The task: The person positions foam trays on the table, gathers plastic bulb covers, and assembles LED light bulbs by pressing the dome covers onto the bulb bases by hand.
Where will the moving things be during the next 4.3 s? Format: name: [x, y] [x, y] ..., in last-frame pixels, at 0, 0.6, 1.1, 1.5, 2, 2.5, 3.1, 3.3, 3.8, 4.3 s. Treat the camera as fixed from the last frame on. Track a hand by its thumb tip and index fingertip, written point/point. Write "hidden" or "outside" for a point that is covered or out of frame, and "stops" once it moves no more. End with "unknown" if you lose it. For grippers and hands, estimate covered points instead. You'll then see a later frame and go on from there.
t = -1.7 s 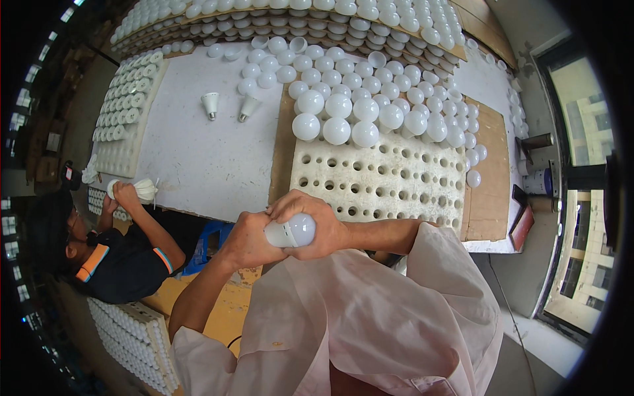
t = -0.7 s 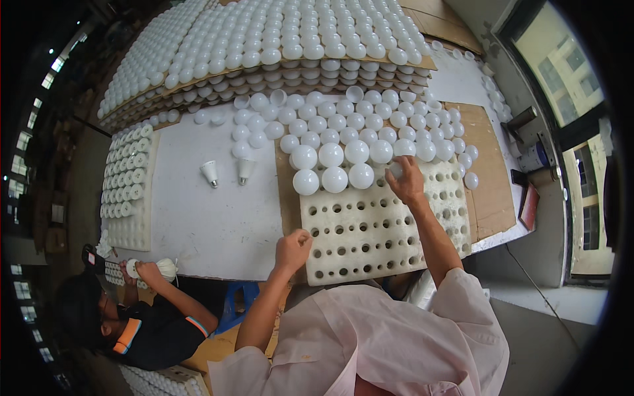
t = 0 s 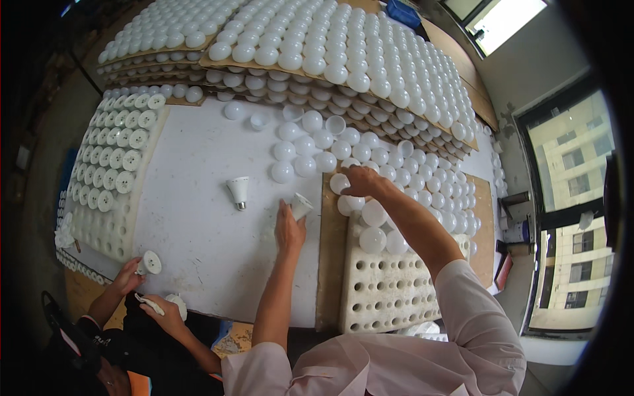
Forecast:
white LED bulb base: [300, 206] [339, 302] [427, 333] [429, 345] [416, 352] [428, 358] [443, 309] [468, 263] hidden hidden
white dome bulb cover: [340, 183] [380, 207] [432, 305] [425, 319] [404, 334] [412, 343] [428, 295] [461, 252] hidden hidden
white LED bulb base: [150, 263] [150, 263] [150, 263] [150, 263] [150, 263] [150, 263] [150, 263] [150, 263] [150, 263] [297, 204]
left hand: [303, 219]/[289, 206] [354, 309]/[347, 289] [424, 343]/[417, 324] [427, 353]/[418, 338] [414, 357]/[402, 348] [427, 357]/[413, 347] [406, 306]/[407, 314] [401, 310]/[399, 312] [324, 262]/[313, 251] [291, 217]/[284, 202]
right hand: [345, 195]/[343, 174] [398, 226]/[381, 189] [443, 335]/[437, 299] [433, 344]/[432, 321] [416, 354]/[410, 332] [419, 357]/[426, 352] [437, 311]/[449, 283] [462, 266]/[480, 250] [439, 230]/[441, 208] [289, 173]/[269, 159]

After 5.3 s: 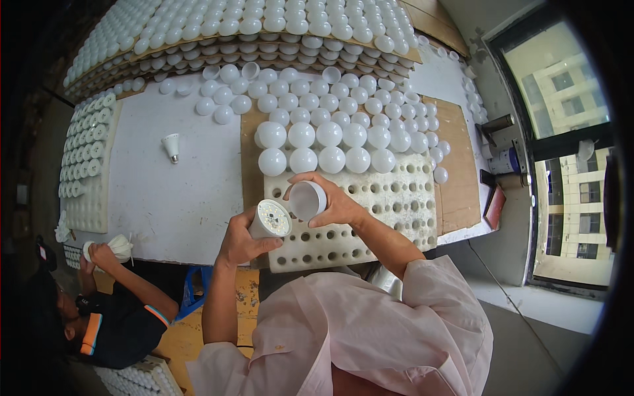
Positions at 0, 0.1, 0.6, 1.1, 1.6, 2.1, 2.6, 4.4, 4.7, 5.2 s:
white LED bulb base: [269, 220] [288, 228] [324, 252] [326, 266] [345, 274] [343, 241] hidden hidden hidden hidden
white dome bulb cover: [307, 200] [320, 207] [336, 233] [331, 255] [346, 266] [342, 223] [405, 159] hidden hidden [406, 165]
white LED bulb base: hidden hidden hidden hidden [183, 263] [183, 263] [183, 263] [130, 126] [138, 141] [195, 234]
white dome bulb cover: hidden hidden hidden hidden hidden hidden hidden [210, 106] [219, 87] [293, 197]
left hand: [282, 242]/[277, 216] [301, 251]/[294, 225] [340, 273]/[328, 251] [341, 283]/[328, 264] [358, 288]/[344, 277] [337, 220]/[355, 237] [295, 229]/[296, 229] [195, 164]/[184, 149] [201, 174]/[188, 158] [258, 246]/[258, 221]
right hand: [308, 229]/[290, 181] [325, 240]/[308, 190] [353, 267]/[337, 225] [346, 283]/[328, 244] [354, 286]/[354, 270] [356, 252]/[354, 213] [403, 168]/[421, 148] [212, 111]/[200, 102] [212, 94]/[213, 76] [289, 225]/[281, 171]

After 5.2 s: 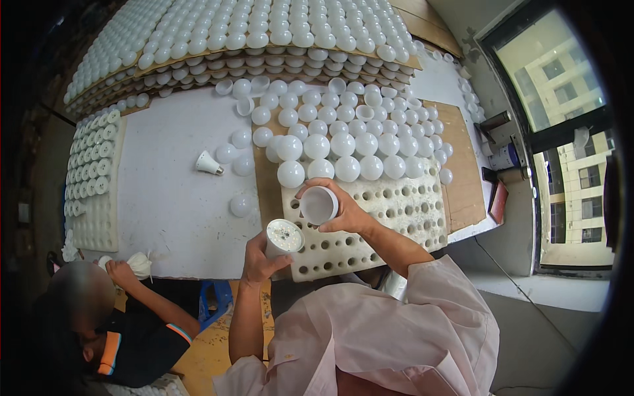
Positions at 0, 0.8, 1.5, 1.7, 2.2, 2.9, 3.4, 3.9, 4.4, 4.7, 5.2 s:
white LED bulb base: [283, 240] [439, 296] [442, 292] [439, 290] [449, 287] [363, 265] hidden hidden hidden hidden hidden
white dome bulb cover: [318, 205] [344, 254] [338, 261] [337, 263] [349, 272] [324, 233] [295, 226] stops
white LED bulb base: hidden [237, 207] [237, 207] [237, 207] [237, 207] [237, 207] [237, 207] [240, 228] [230, 239] [302, 246] [323, 255]
white dome bulb cover: [241, 206] [241, 206] [241, 206] [241, 206] [241, 206] [241, 206] [241, 206] [263, 202] [296, 197] [350, 228] [365, 247]
left hand: [289, 254]/[284, 230] [354, 285]/[346, 270] [359, 279]/[341, 268] [360, 278]/[340, 267] [370, 279]/[354, 275] [307, 249]/[299, 235] [210, 222]/[222, 206] [225, 233]/[226, 217] [235, 247]/[236, 232] [333, 268]/[330, 249] [372, 277]/[360, 258]
right hand: [320, 231]/[307, 181] [368, 279]/[350, 244] [359, 283]/[345, 254] [354, 282]/[344, 260] [364, 283]/[363, 272] [329, 247]/[323, 221] [280, 236]/[267, 209] [256, 197]/[242, 183] [290, 222]/[283, 180] [363, 258]/[347, 218] [385, 273]/[367, 239]

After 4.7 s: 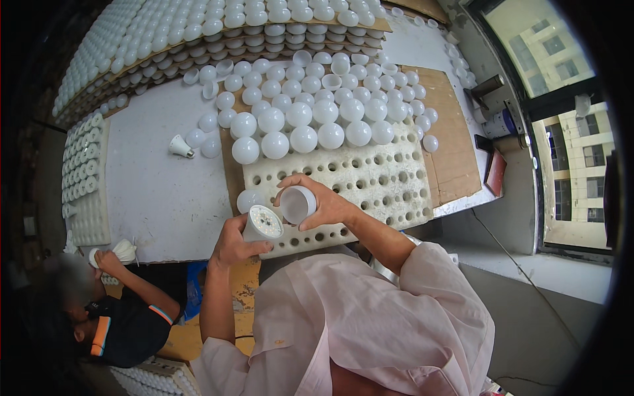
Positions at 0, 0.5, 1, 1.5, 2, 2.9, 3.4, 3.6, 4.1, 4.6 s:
white LED bulb base: [263, 225] [287, 233] [293, 234] [304, 244] [308, 217] hidden hidden hidden hidden hidden
white dome bulb cover: [297, 203] [327, 224] [329, 235] [342, 244] [338, 198] [419, 109] hidden hidden hidden hidden
white LED bulb base: hidden hidden hidden [209, 147] [209, 147] [209, 147] [209, 147] [201, 159] [205, 175] [182, 235]
white dome bulb cover: hidden hidden hidden hidden hidden [206, 133] [206, 133] [206, 133] [207, 125] [238, 146]
left hand: [269, 247]/[269, 226] [319, 256]/[309, 235] [337, 249]/[319, 233] [345, 251]/[329, 236] [320, 189]/[348, 205] [263, 226]/[262, 219] [198, 172]/[191, 154] [190, 167]/[187, 155] [194, 191]/[189, 186] [192, 244]/[184, 222]
right hand: [298, 235]/[281, 192] [335, 253]/[311, 214] [339, 253]/[321, 221] [341, 251]/[338, 238] [350, 228]/[345, 177] [415, 107]/[426, 91] [199, 130]/[191, 115] [180, 139]/[171, 130] [185, 150]/[173, 132] [209, 177]/[196, 132]

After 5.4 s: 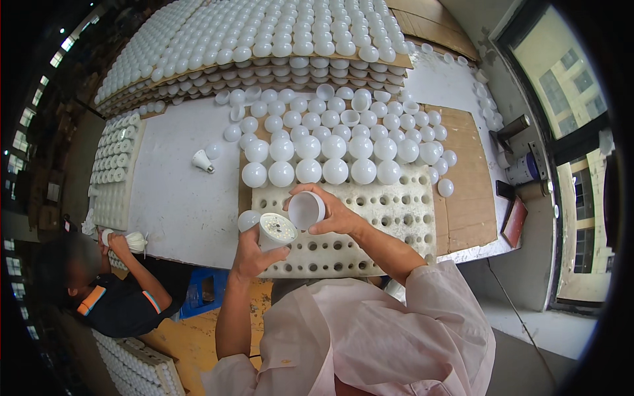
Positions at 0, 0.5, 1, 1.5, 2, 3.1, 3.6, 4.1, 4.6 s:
white LED bulb base: [275, 232] [276, 234] [274, 240] [275, 242] [276, 254] hidden hidden hidden hidden
white dome bulb cover: [306, 210] [303, 228] [303, 226] [297, 234] [295, 252] [423, 172] [412, 171] stops
white LED bulb base: [202, 160] [202, 160] [202, 160] [202, 160] [202, 160] [202, 160] [202, 160] [200, 159] [191, 171]
white dome bulb cover: [446, 187] [446, 187] [446, 187] [446, 187] [446, 187] [446, 187] [447, 186] [455, 225] [389, 219]
left hand: [286, 250]/[285, 230] [285, 254]/[283, 231] [283, 259]/[279, 236] [281, 262]/[277, 240] [288, 274]/[285, 253] [336, 251]/[337, 241] [255, 249]/[256, 238] [202, 160]/[193, 172] [195, 167]/[191, 166]
right hand: [309, 235]/[292, 194] [305, 253]/[286, 215] [302, 251]/[285, 208] [299, 255]/[276, 216] [293, 270]/[271, 236] [420, 179]/[433, 159] [441, 188]/[454, 176] [450, 213]/[458, 207] [367, 225]/[386, 196]

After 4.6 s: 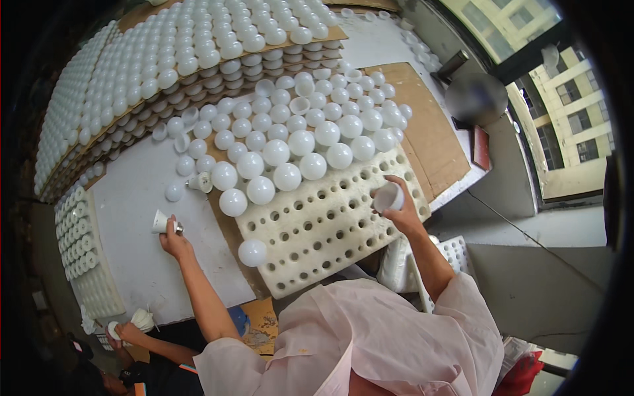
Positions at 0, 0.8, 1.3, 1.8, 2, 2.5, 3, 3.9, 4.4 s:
white LED bulb base: [164, 224] [306, 279] [307, 282] [312, 285] [315, 283] [329, 296] [312, 270] hidden hidden
white dome bulb cover: [388, 198] [336, 262] [329, 273] [334, 279] [337, 278] [355, 289] [316, 250] [290, 240] [290, 240]
white LED bulb base: hidden [195, 198] [195, 198] [195, 198] [195, 198] [195, 198] [195, 198] [195, 198] [189, 238]
left hand: [170, 221]/[164, 221] [326, 306]/[318, 287] [329, 302]/[320, 291] [336, 301]/[324, 289] [340, 302]/[324, 288] [354, 309]/[342, 295] [303, 262]/[331, 259] [188, 214]/[179, 193] [195, 233]/[184, 231]
right hand: [382, 217]/[385, 181] [345, 291]/[320, 258] [343, 295]/[314, 272] [340, 298]/[315, 281] [342, 295]/[320, 283] [352, 306]/[346, 297] [336, 279]/[314, 241] [309, 246]/[303, 220] [415, 145]/[414, 133]

